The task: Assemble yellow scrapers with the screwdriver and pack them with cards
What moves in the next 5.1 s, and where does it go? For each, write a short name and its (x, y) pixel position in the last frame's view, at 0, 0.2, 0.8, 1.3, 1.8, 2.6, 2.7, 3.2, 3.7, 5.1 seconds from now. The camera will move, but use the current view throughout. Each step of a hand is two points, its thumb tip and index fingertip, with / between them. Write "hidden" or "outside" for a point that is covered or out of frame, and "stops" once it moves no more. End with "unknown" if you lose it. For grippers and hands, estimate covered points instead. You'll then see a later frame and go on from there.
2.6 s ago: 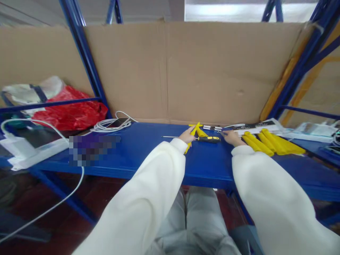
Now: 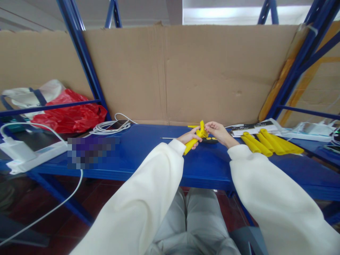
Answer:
yellow plastic scraper: (196, 138) (196, 138) (196, 138) (197, 139) (197, 140) (193, 133) (190, 132) (186, 136) stops
black and yellow screwdriver: (205, 140) (205, 140) (205, 140) (205, 140) (205, 140) (205, 140) (205, 140) (200, 140) (212, 125) (232, 120)
left hand: (202, 140)/(202, 126) (202, 140)/(202, 126) (202, 141)/(202, 126) (202, 144)/(202, 126) (202, 144)/(202, 127) (198, 133)/(194, 119) (195, 131)/(189, 119) (191, 133)/(184, 124) (190, 132)/(183, 123) (191, 135)/(185, 126)
right hand: (203, 126)/(205, 127) (203, 126)/(205, 126) (202, 126)/(206, 127) (202, 127)/(205, 128) (201, 127)/(205, 128) (201, 127)/(203, 125) (202, 130)/(203, 126) (208, 144)/(209, 139) (219, 116)/(223, 120) (251, 114)/(252, 115)

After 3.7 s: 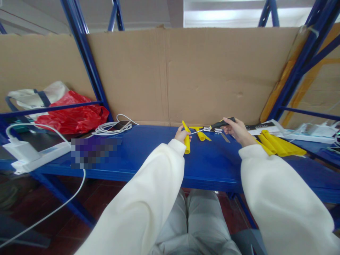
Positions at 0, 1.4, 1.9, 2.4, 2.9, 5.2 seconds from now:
black and yellow screwdriver: (214, 127) (234, 121) (234, 121) (234, 121) (234, 122) (229, 124)
right hand: (220, 117)/(225, 121) (252, 115)/(253, 116) (252, 116)/(253, 116) (253, 116)/(254, 117) (254, 116)/(254, 117) (249, 118)/(248, 122)

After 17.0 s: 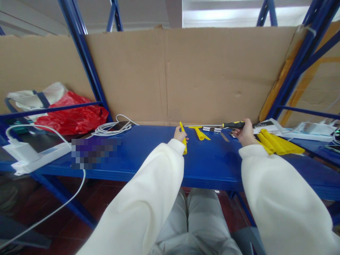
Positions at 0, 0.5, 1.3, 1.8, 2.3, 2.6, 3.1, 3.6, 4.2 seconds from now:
black and yellow screwdriver: hidden (223, 129) (206, 137) (202, 142) stops
black and white packaging card: (212, 130) (212, 130) (212, 130) (212, 130) (212, 130) (211, 129) (209, 123) (196, 128) (197, 127)
left hand: (186, 135)/(181, 126) (184, 134)/(182, 125) (187, 135)/(182, 128) (187, 135)/(182, 128) (187, 135)/(182, 128) (188, 135)/(183, 129) (188, 135)/(187, 128) stops

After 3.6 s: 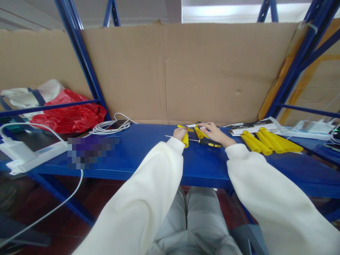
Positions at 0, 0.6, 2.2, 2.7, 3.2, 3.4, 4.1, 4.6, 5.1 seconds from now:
yellow plastic scraper: (185, 136) (186, 136) hidden (177, 127) (195, 132) (198, 130) (201, 141) stops
black and white packaging card: (195, 126) (196, 126) (202, 118) (194, 126) (192, 125) (194, 122) (194, 127) (196, 124) (193, 127)
right hand: (200, 128)/(196, 124) (200, 127)/(197, 124) (206, 120)/(210, 122) (199, 126)/(206, 129) (198, 126)/(206, 129) (199, 124)/(207, 128) (198, 125)/(207, 128) (202, 122)/(211, 126) (202, 126)/(205, 127)

